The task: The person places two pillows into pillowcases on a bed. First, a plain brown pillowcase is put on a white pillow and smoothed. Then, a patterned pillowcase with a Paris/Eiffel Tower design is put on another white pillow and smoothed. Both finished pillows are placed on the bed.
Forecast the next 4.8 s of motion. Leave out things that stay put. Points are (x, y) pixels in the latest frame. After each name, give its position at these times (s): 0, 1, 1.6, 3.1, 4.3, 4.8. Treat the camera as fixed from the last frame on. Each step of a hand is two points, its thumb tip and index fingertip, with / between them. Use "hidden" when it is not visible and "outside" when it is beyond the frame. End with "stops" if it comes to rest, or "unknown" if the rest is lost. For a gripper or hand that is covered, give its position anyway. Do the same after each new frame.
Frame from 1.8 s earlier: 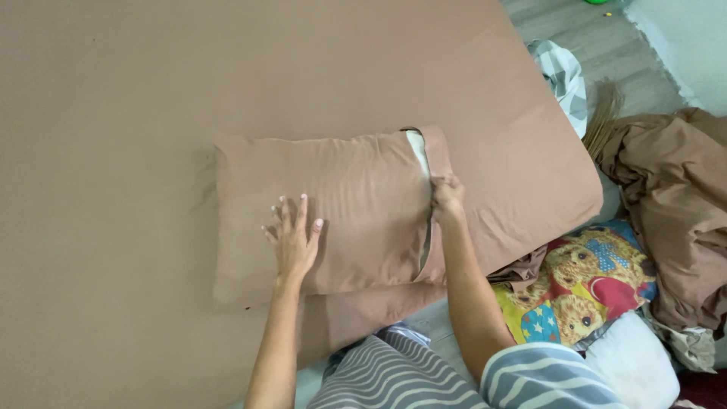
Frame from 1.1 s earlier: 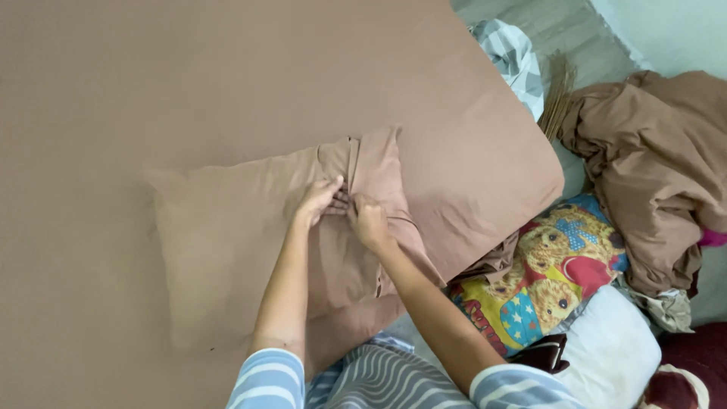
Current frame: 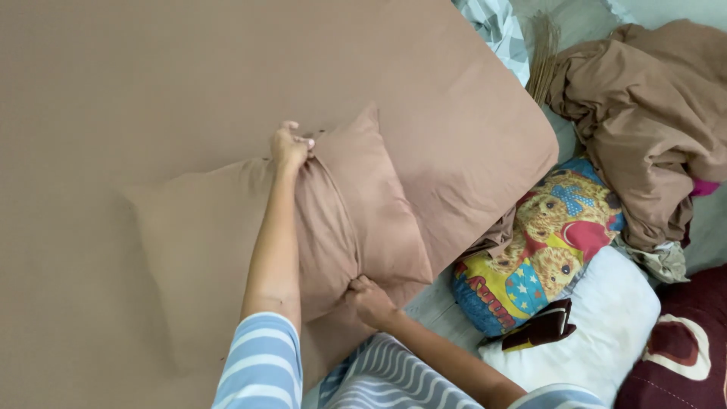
pillow in brown pillowcase: (252, 244) (246, 351) (296, 294) (278, 297) (154, 333) (160, 337)
left hand: (309, 141)/(300, 129) outside (281, 342)/(255, 324) (127, 331)/(97, 338) outside outside
right hand: (349, 306)/(342, 300) (360, 179)/(347, 170) (304, 323)/(286, 301) (350, 176)/(351, 154) (315, 267)/(299, 273) (275, 290)/(293, 286)

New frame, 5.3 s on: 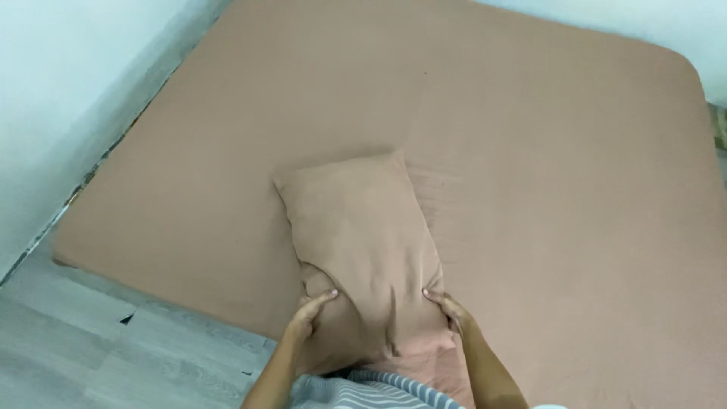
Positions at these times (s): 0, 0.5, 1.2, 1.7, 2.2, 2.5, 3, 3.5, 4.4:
pillow in brown pillowcase: (366, 256) (298, 207) (285, 57) (285, 57) (285, 57) hidden hidden hidden hidden
stained white pillow: hidden hidden hidden hidden outside outside outside outside (431, 243)
left hand: (337, 293)/(330, 296) (243, 184)/(240, 161) (246, 74)/(230, 42) (290, 202)/(291, 170) (400, 389)/(432, 371) outside outside outside (414, 323)/(448, 313)
right hand: (422, 290)/(421, 291) (356, 237)/(362, 226) (340, 102)/(362, 110) (341, 200)/(366, 193) (426, 403)/(461, 405) outside outside outside outside

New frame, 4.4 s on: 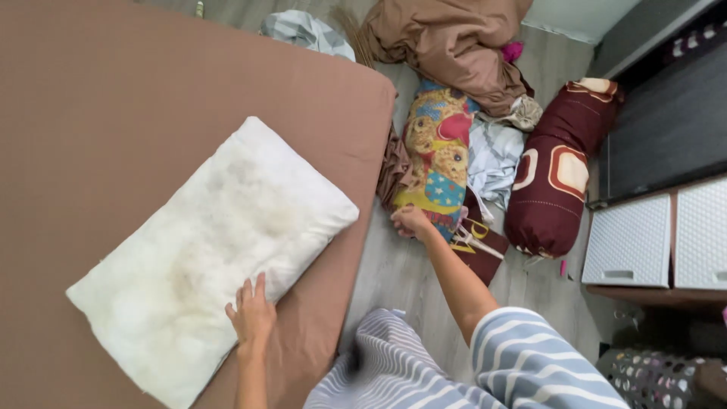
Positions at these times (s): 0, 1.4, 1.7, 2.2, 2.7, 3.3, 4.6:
stained white pillow: (210, 259) (230, 280) stops
brown drawstring bolster cover: (395, 170) (382, 225) (369, 222) (448, 185) (431, 195) stops
Paris patterned pillowcase: (477, 244) (477, 244) (477, 244) (477, 244) (520, 258) (502, 220) (398, 277)
left hand: (270, 304)/(260, 273) (340, 248)/(351, 240) (371, 213)/(373, 216) (461, 216)/(463, 193) (430, 287)/(430, 270) (471, 248)/(453, 217) (380, 258)/(372, 226)
right hand: (391, 214)/(393, 219) (355, 276)/(356, 257) (394, 263)/(402, 239) (485, 301)/(490, 294) (503, 276)/(513, 271) (481, 223)/(471, 215) (381, 252)/(377, 246)

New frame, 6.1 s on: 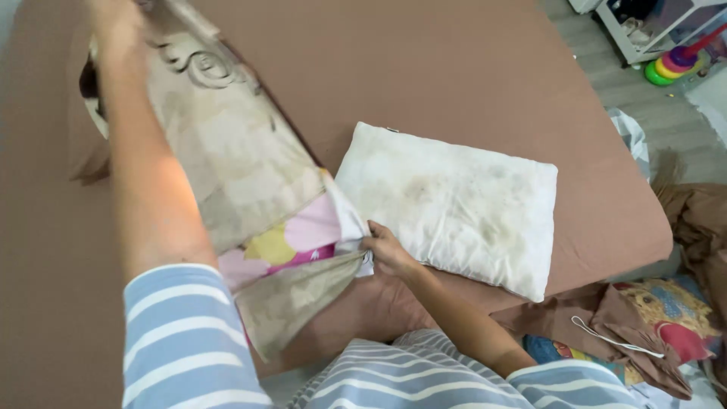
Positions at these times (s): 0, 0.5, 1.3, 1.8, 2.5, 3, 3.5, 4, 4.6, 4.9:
stained white pillow: (454, 207) (468, 174) (543, 122) (561, 133) (561, 178) stops
Paris patterned pillowcase: (244, 187) (320, 174) (374, 135) (384, 161) (363, 172) (395, 180) (348, 188) (370, 157) (349, 151) outside
left hand: (213, 66)/(183, 31) (331, 250)/(331, 240) (375, 173)/(352, 173) (279, 206)/(286, 207) (312, 226)/(318, 220) (366, 210)/(365, 206) (315, 184)/(314, 159) (358, 125)/(356, 111) (259, 103)/(263, 106) outside
right hand: (360, 244)/(350, 226) (430, 228)/(423, 194) (527, 101)/(528, 98) (570, 144)/(573, 134) (433, 179)/(425, 184) (461, 177)/(453, 187) (395, 221)/(397, 233) (407, 169)/(378, 179) (422, 83)/(427, 75) outside

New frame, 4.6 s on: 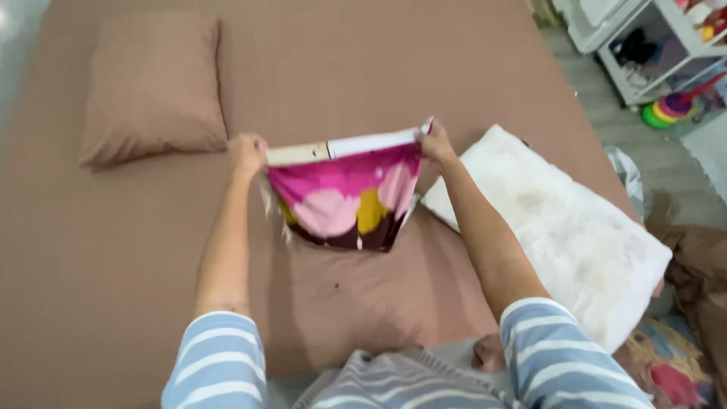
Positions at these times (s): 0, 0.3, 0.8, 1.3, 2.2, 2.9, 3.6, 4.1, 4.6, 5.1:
stained white pillow: (557, 236) (557, 236) (557, 236) (557, 236) (465, 266) (457, 276) (456, 272) (459, 269) (445, 237) (434, 254)
Paris patterned pillowcase: (343, 191) (346, 25) (335, 134) (351, 237) (342, 200) (357, 178) (358, 183) (350, 191) (337, 181) (335, 191)
left hand: (262, 141)/(266, 144) outside (287, 222)/(269, 206) (332, 354)/(334, 340) (336, 257)/(337, 254) (338, 237)/(339, 232) (307, 257)/(306, 247) (320, 265)/(321, 259) (352, 264)/(352, 252) (341, 284)/(329, 275)
right hand: (416, 133)/(420, 126) outside (426, 188)/(426, 192) (466, 296)/(477, 290) (437, 319)/(423, 291) (370, 243)/(378, 229) (368, 251)/(371, 227) (376, 272)/(374, 259) (339, 217)/(339, 204) (412, 186)/(415, 181)

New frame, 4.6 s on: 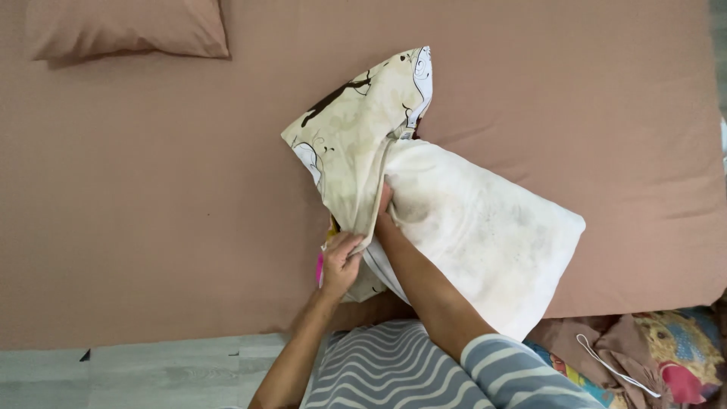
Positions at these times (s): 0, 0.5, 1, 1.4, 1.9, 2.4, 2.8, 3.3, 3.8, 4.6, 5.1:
stained white pillow: (477, 233) (458, 246) (446, 288) (424, 292) (419, 291) (451, 271) (472, 271) (470, 257) (459, 231) (434, 229) (437, 238)
Paris patterned pillowcase: (354, 142) (352, 149) (340, 159) (347, 178) (361, 181) (398, 164) (398, 165) (401, 153) (383, 131) (365, 127) (379, 129)
left hand: (358, 250)/(359, 237) (342, 264)/(330, 251) (347, 184)/(348, 175) (374, 193)/(374, 189) (328, 258)/(336, 240) (324, 210)/(325, 204) (327, 203)/(331, 202) (357, 190)/(362, 186) (378, 183)/(384, 182) (336, 186)/(339, 172) (354, 198)/(362, 178)
right hand: (351, 183)/(354, 167) (450, 157)/(455, 150) (409, 195)/(424, 210) (358, 215)/(363, 198) (424, 189)/(429, 180) (465, 221)/(468, 210) (392, 245)/(377, 227) (385, 227)/(366, 207) (371, 158)/(367, 138) (329, 200)/(329, 175) (347, 179)/(347, 168)

